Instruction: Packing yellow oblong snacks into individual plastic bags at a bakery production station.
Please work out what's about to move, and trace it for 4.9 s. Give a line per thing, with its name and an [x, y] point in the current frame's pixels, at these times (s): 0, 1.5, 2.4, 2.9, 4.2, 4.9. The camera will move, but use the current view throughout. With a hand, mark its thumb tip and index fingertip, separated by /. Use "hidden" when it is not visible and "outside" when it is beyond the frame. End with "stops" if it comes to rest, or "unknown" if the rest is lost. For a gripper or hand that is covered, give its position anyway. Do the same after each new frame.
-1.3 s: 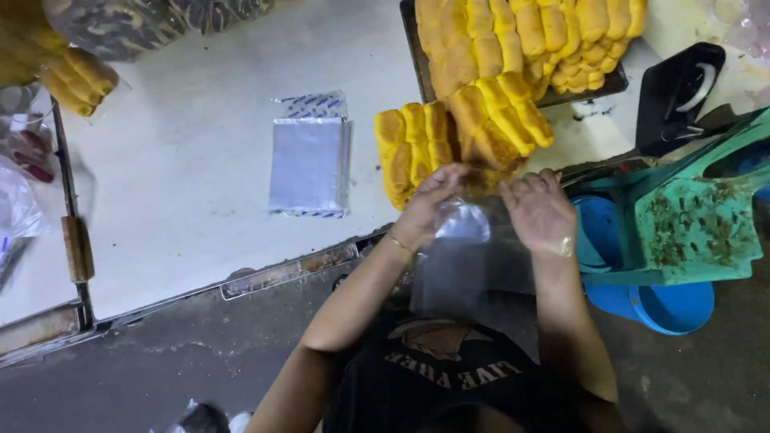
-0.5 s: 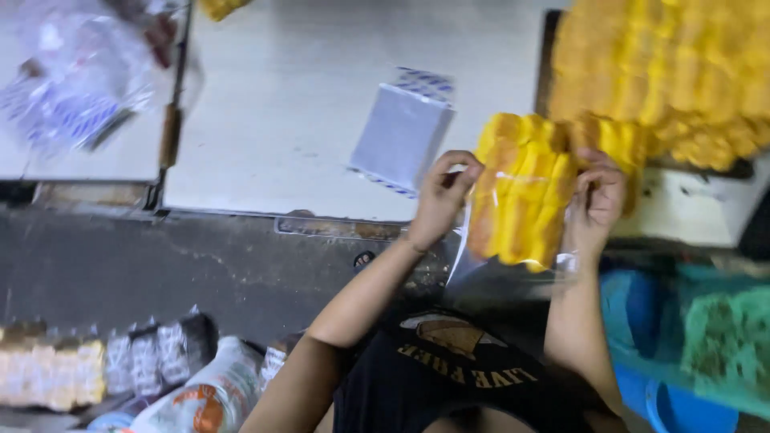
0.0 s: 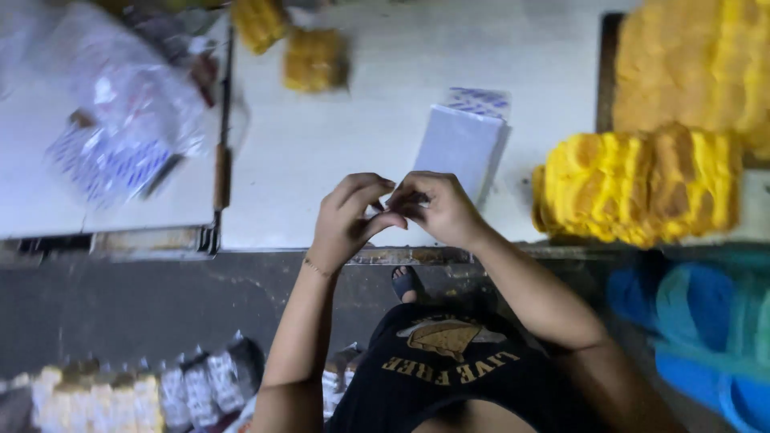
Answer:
yellow snack slab: hidden [723, 184] [516, 190] [269, 117] [255, 99] [255, 99]
yellow snack slab: hidden hidden hidden hidden [719, 181] [366, 98]
clear plastic bag: hidden [522, 282] [507, 229] [287, 116] [254, 101] [254, 101]
clear plastic bag: hidden hidden hidden hidden [632, 264] [363, 103]
left hand: [405, 218]/[394, 185] [567, 249]/[571, 248] [473, 169]/[475, 166] [288, 157]/[275, 159] [677, 205]/[671, 204] [310, 91]/[313, 91]
right hand: [386, 207]/[392, 207] [619, 275]/[598, 261] [556, 193]/[559, 201] [287, 204]/[278, 117] [734, 238]/[744, 239] [415, 60]/[413, 56]

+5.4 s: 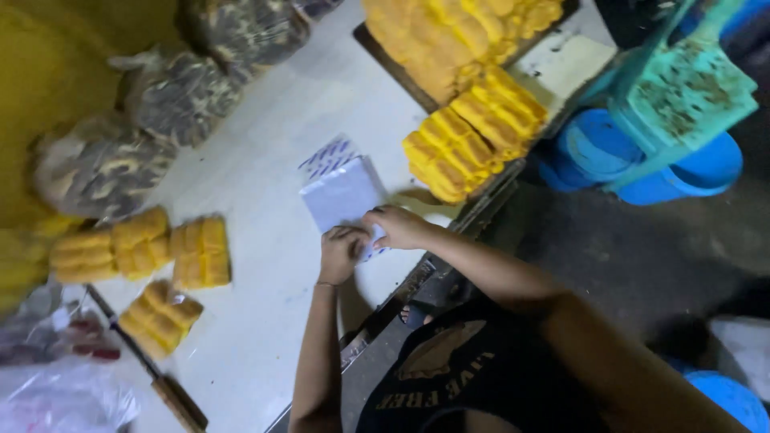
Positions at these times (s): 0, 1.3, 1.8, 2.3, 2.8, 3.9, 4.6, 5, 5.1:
yellow snack slab: hidden [473, 145] [439, 146] [391, 199] [168, 201] stops
yellow snack slab: hidden [493, 105] [493, 105] [493, 105] [493, 105] [493, 105] [438, 155] [212, 268] [143, 307]
clear plastic bag: hidden [492, 258] [459, 218] [394, 227] [169, 201] stops
clear plastic bag: hidden hidden hidden hidden hidden [522, 187] [470, 181] [224, 258] [149, 301]
left hand: [366, 241]/[368, 240] [473, 194]/[491, 191] [433, 181]/[430, 181] [372, 204]/[369, 206] [224, 306]/[219, 299] [509, 137]/[503, 136] [404, 196]/[401, 195] [160, 320]/[151, 319] [191, 306]/[182, 303]
right hand: [375, 248]/[366, 225] [531, 138]/[541, 157] [488, 163]/[489, 160] [451, 164]/[450, 164] [271, 311]/[231, 291] [545, 122]/[549, 113] [459, 134]/[460, 128] [191, 233]/[198, 233] [218, 304]/[171, 270]

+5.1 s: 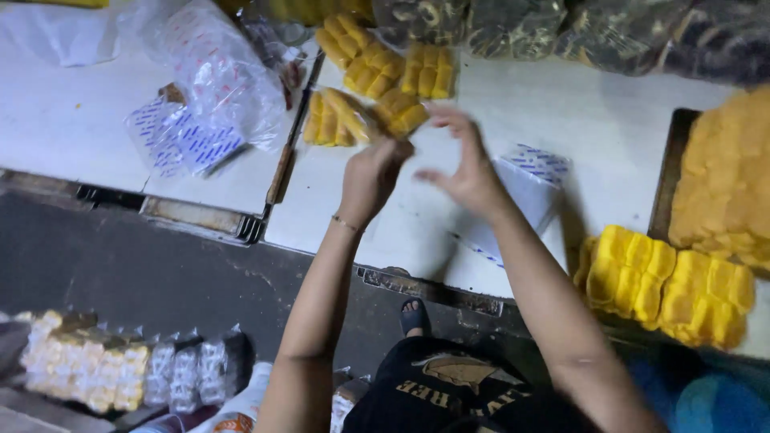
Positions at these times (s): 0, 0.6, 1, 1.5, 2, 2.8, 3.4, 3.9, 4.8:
yellow snack slab: [349, 115] [287, 98] stops
yellow snack slab: [629, 274] [629, 274] [629, 274] [548, 275] [404, 105] [421, 75] stops
yellow snack slab: hidden [708, 307] [708, 307] [708, 307] [708, 307] [708, 307] [708, 307] [699, 307] [335, 54]
clear plastic bag: [349, 115] [298, 100] [298, 100] [298, 100] hidden hidden hidden hidden hidden
clear plastic bag: hidden [532, 359] [556, 348] [533, 317] [404, 105] [425, 73] [425, 73] [425, 73] hidden
clear plastic bag: hidden hidden hidden hidden hidden hidden [625, 358] [638, 372] [334, 54]
left hand: [413, 159]/[415, 152] [573, 286]/[570, 306] [593, 300]/[590, 298] [526, 272]/[526, 269] [389, 133]/[379, 118] [432, 186]/[426, 172] [625, 308]/[626, 318] [665, 317]/[665, 316] [431, 210]/[439, 211]
right hand: [426, 179]/[438, 128] [627, 330]/[617, 340] [641, 339]/[649, 340] [615, 278]/[621, 283] [438, 109]/[438, 107] [420, 199]/[429, 165] [738, 367]/[724, 366] [742, 367]/[742, 371] [445, 143]/[444, 124]

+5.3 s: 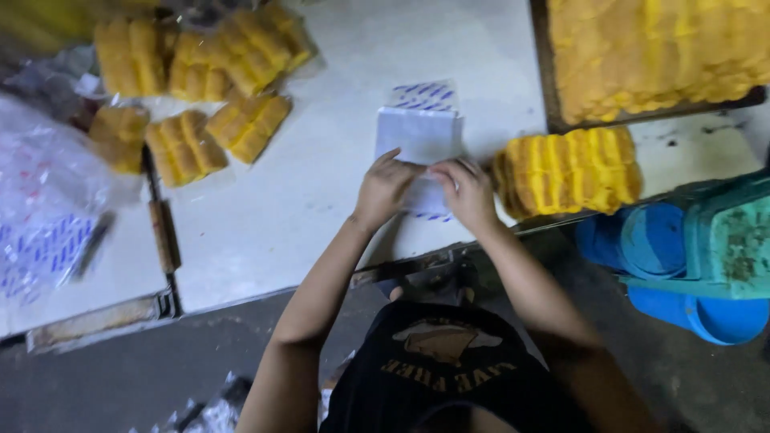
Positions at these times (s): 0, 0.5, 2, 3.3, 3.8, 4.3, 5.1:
yellow snack slab: [538, 172] [538, 172] [183, 118] [246, 71] hidden hidden hidden
yellow snack slab: [604, 166] [604, 166] [604, 166] [574, 166] [449, 222] [190, 93] [190, 93]
clear plastic bag: [421, 180] [537, 292] [182, 122] [246, 73] hidden hidden hidden
clear plastic bag: hidden hidden hidden [546, 247] [450, 231] [191, 94] [191, 94]
left hand: [424, 181]/[426, 173] [520, 230]/[528, 238] [160, 157]/[143, 146] [573, 188]/[569, 183] [402, 213]/[402, 211] [334, 238]/[325, 223] [503, 211]/[498, 211]
right hand: [435, 176]/[434, 173] [547, 232]/[536, 238] [240, 122]/[236, 104] [632, 192]/[634, 194] [477, 182]/[482, 183] [331, 247]/[323, 223] [548, 217]/[553, 214]

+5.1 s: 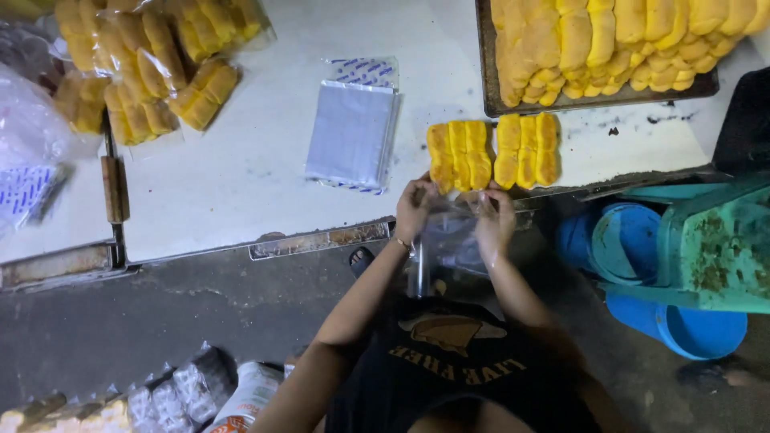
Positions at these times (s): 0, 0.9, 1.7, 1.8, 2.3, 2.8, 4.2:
yellow snack slab: [460, 154] [227, 185] [168, 165] stops
yellow snack slab: [527, 149] [527, 149] [527, 149] [527, 149] [517, 150] [123, 134] [148, 124]
clear plastic bag: [451, 238] [256, 183] [169, 171] stops
clear plastic bag: hidden hidden [487, 203] [509, 212] [521, 183] [117, 133] [148, 124]
left hand: [437, 185]/[434, 184] [198, 224]/[180, 215] [484, 170]/[486, 160] [499, 170]/[498, 165] [480, 126]/[481, 124] [169, 156]/[147, 140] [494, 140]/[469, 135]
right hand: [480, 193]/[484, 190] [236, 196]/[220, 153] [535, 182]/[531, 180] [548, 180]/[552, 178] [554, 123]/[557, 124] [268, 158]/[260, 143] [584, 136]/[602, 122]

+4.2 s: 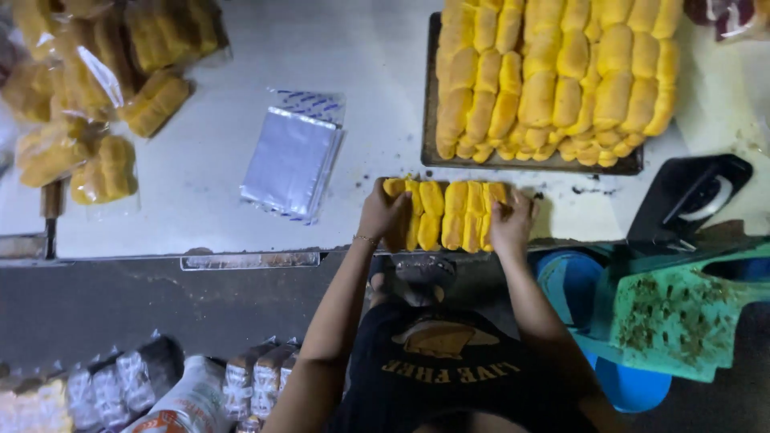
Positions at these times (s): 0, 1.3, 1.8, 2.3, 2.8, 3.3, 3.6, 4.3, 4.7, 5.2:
yellow snack slab: hidden [468, 106] [466, 106] [514, 98] [416, 207] [416, 202] [416, 202] hidden hidden hidden
yellow snack slab: hidden [550, 95] [534, 101] [567, 133] [473, 207] [478, 201] [478, 201] hidden hidden hidden
yellow snack slab: hidden hidden hidden hidden [552, 9] [566, 9] [482, 111] [405, 200] [405, 200] hidden
yellow snack slab: hidden hidden hidden hidden [624, 79] [614, 79] [585, 157] [471, 202] [471, 202] hidden
yellow snack slab: hidden hidden hidden hidden hidden hidden hidden [466, 93] [511, 97] [419, 194]
yellow snack slab: hidden hidden hidden hidden hidden hidden hidden [543, 91] [573, 139] [479, 203]
left hand: [412, 190]/[393, 180] [415, 170]/[402, 174] [451, 97]/[464, 66] [505, 98]/[503, 75] [408, 180]/[385, 166] [555, 31]/[619, 0] [491, 107]/[497, 60] [477, 75]/[482, 47] [499, 102]/[499, 71] [413, 173]/[384, 152]
right hand: [498, 198]/[516, 187] [493, 183]/[499, 183] [498, 82]/[531, 37] [553, 105]/[552, 78] [500, 179]/[511, 167] [597, 71]/[609, 34] [615, 134]/[624, 96] [512, 72]/[542, 42] [567, 119]/[570, 89] [530, 157]/[537, 146]

